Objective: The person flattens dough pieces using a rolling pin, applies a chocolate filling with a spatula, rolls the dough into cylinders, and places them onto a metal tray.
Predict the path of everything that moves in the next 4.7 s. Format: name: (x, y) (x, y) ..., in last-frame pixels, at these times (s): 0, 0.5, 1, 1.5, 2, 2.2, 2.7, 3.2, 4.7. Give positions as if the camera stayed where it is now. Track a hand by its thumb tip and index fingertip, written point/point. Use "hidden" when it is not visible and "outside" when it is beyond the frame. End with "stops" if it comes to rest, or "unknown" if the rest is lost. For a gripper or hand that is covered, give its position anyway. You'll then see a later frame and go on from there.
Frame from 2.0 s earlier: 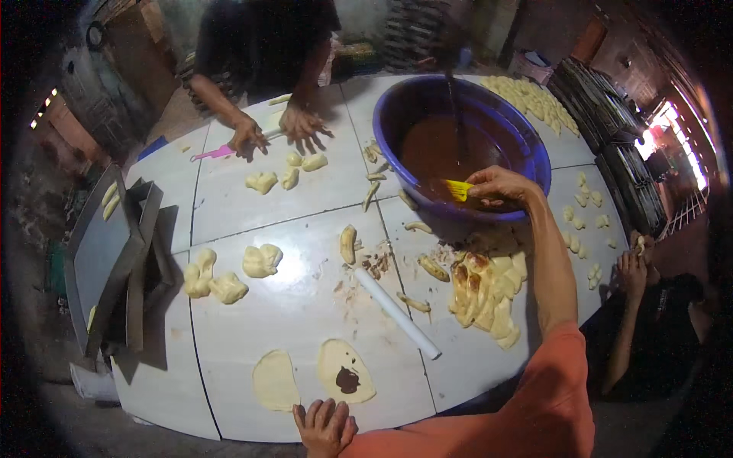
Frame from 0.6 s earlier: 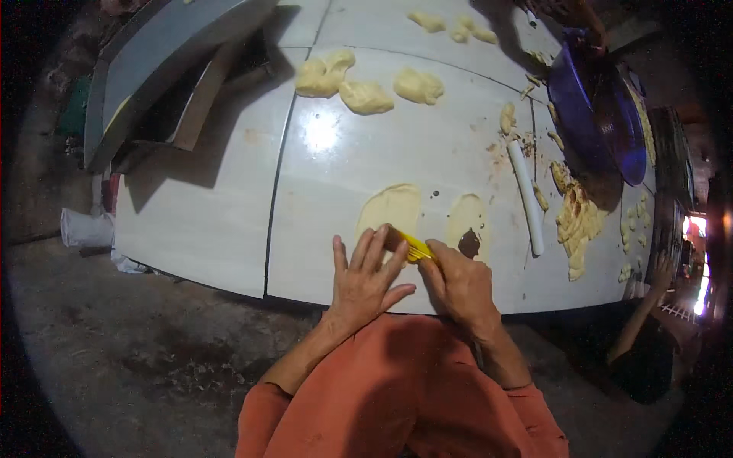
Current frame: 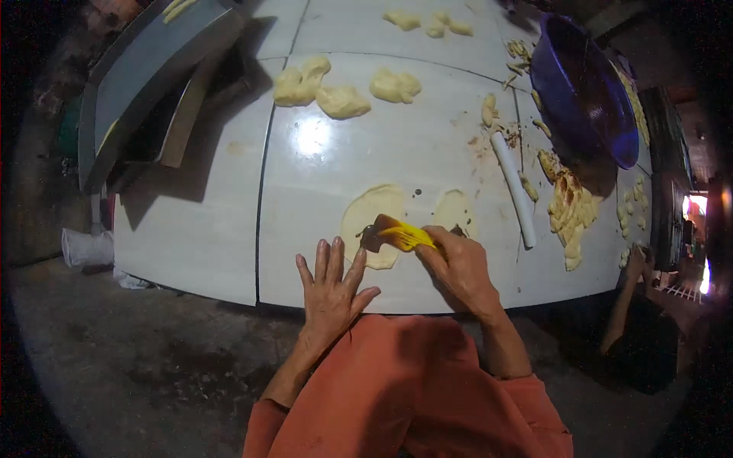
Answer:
yellow plastic spatula: (405, 236) (610, 135) (606, 163) (539, 200) (536, 200) (522, 186) (531, 224) (530, 216) (542, 220)
banana slice: (529, 188) (529, 188) (529, 188) (529, 188) (529, 188) (528, 194) (524, 207) (525, 208) (533, 204)
left hand: (374, 289)/(360, 249) (358, 287)/(354, 259) (358, 285)/(352, 262) (355, 286)/(356, 268) (503, 186)/(513, 177) (501, 176)/(507, 175) (513, 185)/(516, 182) (517, 187)/(518, 186) (530, 163)/(542, 158)
right hand: (421, 248)/(426, 230) (612, 158)/(618, 145) (606, 176)/(607, 180) (533, 213)/(544, 211) (528, 215)/(540, 211) (518, 201)/(533, 195) (531, 243)/(537, 237) (532, 238)/(538, 233) (540, 241)/(544, 236)

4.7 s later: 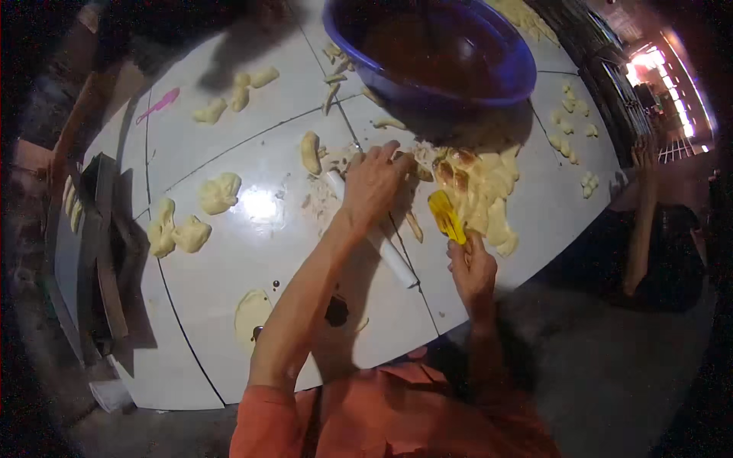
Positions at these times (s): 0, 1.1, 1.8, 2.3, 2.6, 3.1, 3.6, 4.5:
yellow plastic spatula: (448, 218) (428, 238) (348, 225) (339, 233) (339, 240) stops
banana slice: (387, 124) (333, 229) (310, 243) (308, 251) stops
left hand: (397, 169)/(408, 155) (312, 224)/(318, 217) (307, 230)/(305, 228) (303, 235)/(303, 228) stops
right hand: (454, 242)/(460, 231) (436, 259)/(435, 253) (365, 244)/(367, 232) (353, 253)/(357, 241) (350, 261)/(357, 251) (346, 265)/(355, 260) stops

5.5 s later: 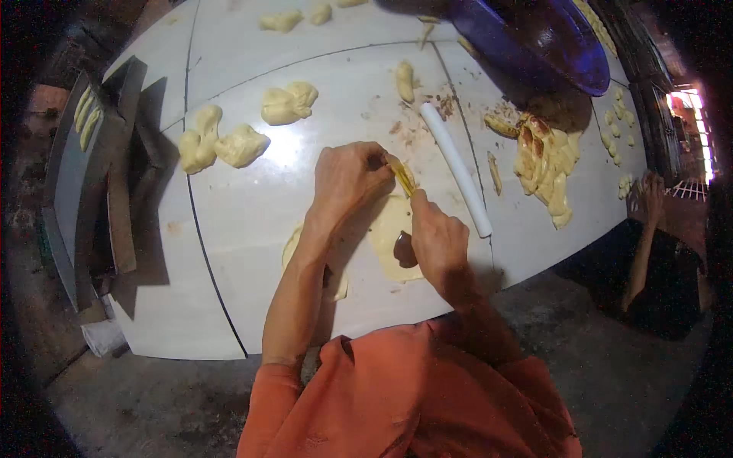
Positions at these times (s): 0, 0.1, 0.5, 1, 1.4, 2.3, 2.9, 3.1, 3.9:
yellow plastic spatula: (403, 177) (403, 173) (417, 175) (421, 176) (455, 174) (500, 170) stops
banana slice: (395, 169) (393, 166) (402, 167) (403, 165) (430, 170) (430, 170) (429, 175) (427, 175) (432, 240)
left hand: (390, 166)/(383, 161) (389, 166)/(381, 160) (389, 166)/(382, 161) (384, 165)/(379, 159) (404, 155)/(401, 144) (408, 187)/(409, 177) (421, 188)/(409, 174) (415, 180)/(405, 171) (362, 168)/(361, 159)
right hand: (418, 215)/(422, 208) (425, 207)/(424, 200) (434, 195)/(438, 186) (440, 200)/(444, 196) (459, 194)/(464, 181) (438, 171)/(434, 159) (424, 166)/(427, 158) (422, 169)/(423, 161) (433, 234)/(432, 227)

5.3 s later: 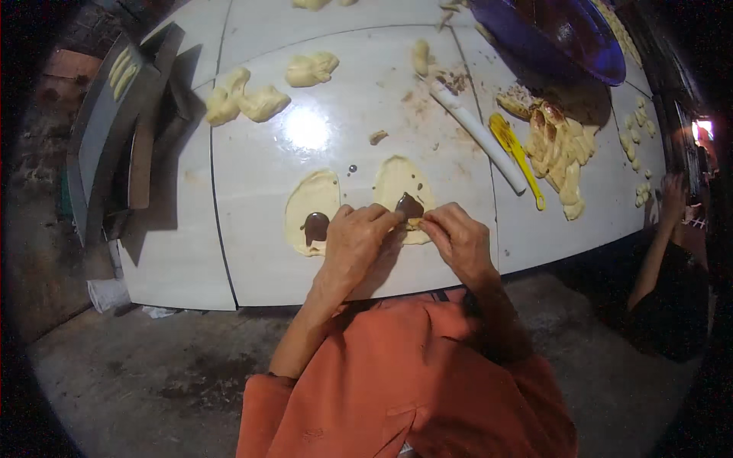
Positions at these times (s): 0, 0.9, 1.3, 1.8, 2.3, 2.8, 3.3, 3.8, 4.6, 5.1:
flattened dough piece with chocolate: (404, 200) (406, 198) (404, 192) (403, 193) (400, 190) (405, 198) (403, 185) (404, 177) (401, 164) (399, 158)
left hand: (398, 233)/(399, 222) (383, 223)/(387, 211) (401, 237)/(404, 217) (398, 218)/(395, 213) (384, 213)/(381, 199) (411, 219)/(393, 162) (385, 205)/(384, 193) (394, 201)/(395, 186) (381, 178)/(380, 157) (393, 167)/(390, 152)
right hand: (423, 227)/(428, 214) (444, 211)/(438, 200) (436, 229)/(427, 212) (434, 205)/(442, 201) (428, 211)/(425, 194) (411, 215)/(407, 159) (426, 200)/(430, 186) (426, 185)/(429, 172) (419, 172)/(416, 143) (415, 166)/(413, 146)

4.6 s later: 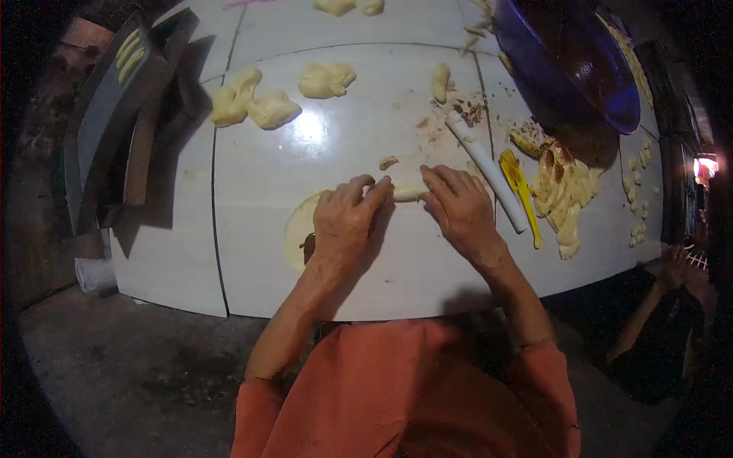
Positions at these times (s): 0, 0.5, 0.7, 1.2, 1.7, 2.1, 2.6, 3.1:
flattened dough piece with chocolate: (408, 191) (408, 183) (419, 202) (436, 240) stops
banana slice: (470, 45) (470, 45) (470, 45) (470, 45) (466, 51) (488, 91) (430, 155) (420, 156)
left hand: (385, 202)/(387, 181) (398, 192)/(398, 177) (398, 211)/(400, 204) (395, 258)/(397, 230) (334, 266)/(329, 252) (331, 261)/(328, 247) (359, 249)/(357, 231) (311, 261)/(306, 246)
right hand: (423, 198)/(425, 169) (421, 192)/(421, 172) (431, 209)/(431, 193) (484, 142)/(489, 134) (472, 53)/(472, 45) (496, 99)/(501, 93) (445, 161)/(452, 161) (457, 161)/(461, 158)

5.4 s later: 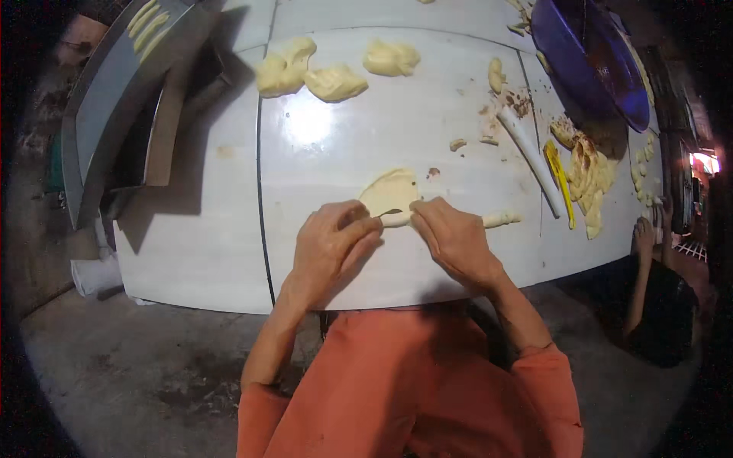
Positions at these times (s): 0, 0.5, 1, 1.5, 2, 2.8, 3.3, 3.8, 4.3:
flattened dough piece with chocolate: (391, 202) (390, 200) (388, 198) (394, 192) (388, 195) (391, 183) (390, 176) (378, 166) (481, 188)
left hand: (374, 232)/(372, 214) (366, 223)/(367, 220) (363, 220)/(366, 208) (384, 231)/(382, 178) (378, 242)/(378, 166) (370, 195)/(373, 175) (375, 198)/(378, 178) (362, 178)/(365, 155) (439, 189)/(448, 177)
right hand: (415, 226)/(418, 212) (412, 211)/(417, 201) (407, 218)/(415, 205) (412, 207)/(416, 177) (410, 218)/(407, 183) (414, 200)/(409, 181) (416, 195)/(407, 173) (400, 173)/(395, 154) (496, 199)/(493, 181)

